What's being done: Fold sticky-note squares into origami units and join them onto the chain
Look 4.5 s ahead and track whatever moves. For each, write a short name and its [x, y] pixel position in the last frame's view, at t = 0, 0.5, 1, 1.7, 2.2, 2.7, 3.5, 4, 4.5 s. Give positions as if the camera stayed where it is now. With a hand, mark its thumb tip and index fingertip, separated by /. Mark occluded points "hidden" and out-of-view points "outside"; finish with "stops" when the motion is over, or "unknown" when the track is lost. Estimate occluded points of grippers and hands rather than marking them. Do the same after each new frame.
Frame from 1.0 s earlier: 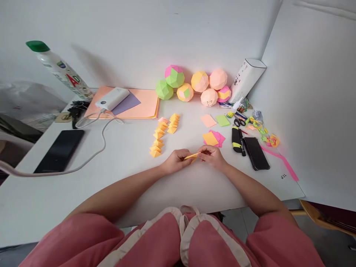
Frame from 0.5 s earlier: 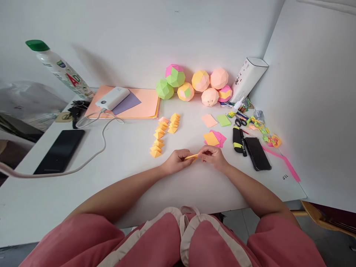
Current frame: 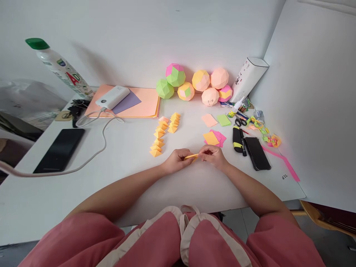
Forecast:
left hand: [194, 159]/[195, 161] [194, 157]/[194, 159] stops

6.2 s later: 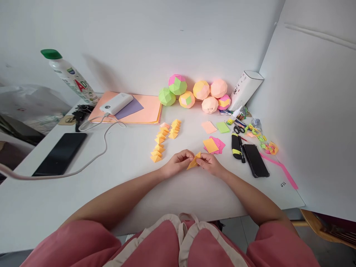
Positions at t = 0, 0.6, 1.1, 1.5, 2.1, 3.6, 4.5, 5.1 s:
left hand: [193, 158]/[192, 161] [193, 163]/[199, 160] [194, 164]/[199, 160] [195, 164]/[192, 160] [192, 164]/[201, 157] [195, 163]/[199, 161] [195, 164]/[198, 164] [194, 161]/[195, 162]
right hand: [196, 160]/[197, 164] [195, 165]/[196, 166] [196, 164]/[198, 167] [196, 162]/[201, 166] [196, 164]/[196, 165] [197, 160]/[198, 159] [198, 160]/[198, 161] [200, 158]/[199, 155]

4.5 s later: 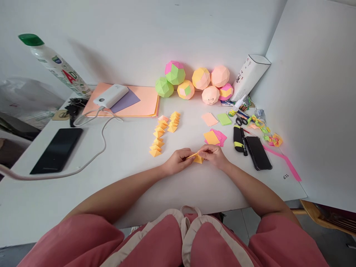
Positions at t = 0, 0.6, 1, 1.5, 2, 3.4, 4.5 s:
left hand: [195, 158]/[199, 158] [195, 155]/[195, 156] [195, 156]/[195, 150] [195, 155]/[193, 153] [195, 155]/[193, 155] [193, 154]/[191, 156] [192, 151]/[188, 154]

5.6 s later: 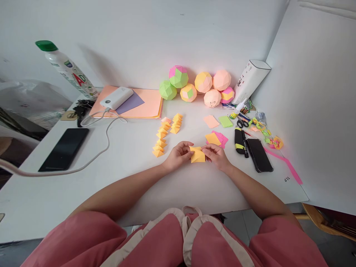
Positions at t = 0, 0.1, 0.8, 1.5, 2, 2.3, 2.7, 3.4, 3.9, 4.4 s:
left hand: [194, 151]/[193, 146] [193, 151]/[193, 147] [195, 154]/[194, 152] [196, 157]/[197, 151] [195, 158]/[197, 151] [195, 158]/[197, 152] [195, 158]/[196, 152] [195, 157]/[197, 154] [196, 156]/[195, 157] [195, 157]/[195, 158]
right hand: [203, 151]/[202, 151] [203, 151]/[202, 151] [200, 156]/[198, 153] [200, 156]/[198, 153] [199, 156]/[197, 153] [199, 156]/[197, 154] [199, 157]/[196, 154] [199, 157]/[195, 155] stops

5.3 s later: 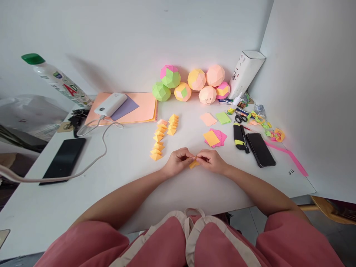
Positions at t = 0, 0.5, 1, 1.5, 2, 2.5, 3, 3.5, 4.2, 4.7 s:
orange sticky-note origami piece: [194, 162] [196, 162] [197, 160] [196, 151] [196, 158] [196, 158] stops
left hand: [195, 158]/[194, 161] [196, 158]/[183, 165] [195, 158]/[191, 162] [194, 154]/[190, 161] [195, 159]/[192, 153] [195, 158]/[195, 153] [195, 158]/[196, 153] [195, 157]/[195, 153] [195, 157]/[194, 152] [196, 157]/[199, 156]
right hand: [198, 159]/[198, 164] [199, 158]/[200, 161] [198, 157]/[198, 160] [199, 154]/[200, 156] [199, 155]/[197, 155] [198, 156]/[196, 151] [198, 157]/[196, 152] [199, 156]/[197, 153] [197, 161]/[194, 154] [198, 159]/[195, 155]

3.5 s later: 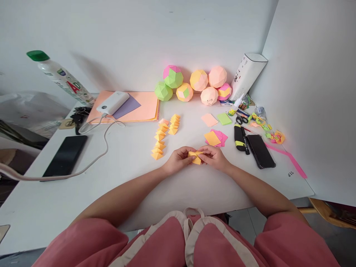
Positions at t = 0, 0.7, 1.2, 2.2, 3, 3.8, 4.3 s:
orange sticky-note origami piece: [196, 157] [195, 155] [195, 155] [196, 158] [196, 161] [199, 150] [194, 151]
left hand: [196, 157]/[196, 153] [196, 157]/[195, 152] [197, 157]/[200, 156] [196, 159]/[199, 159] [197, 159]/[193, 163] [190, 150]/[191, 164] [194, 152]/[194, 160]
right hand: [199, 156]/[198, 153] [198, 161]/[195, 154] [199, 159]/[196, 155] [198, 158]/[198, 158] [198, 162]/[199, 165] [203, 152]/[204, 155] [198, 159]/[197, 156]

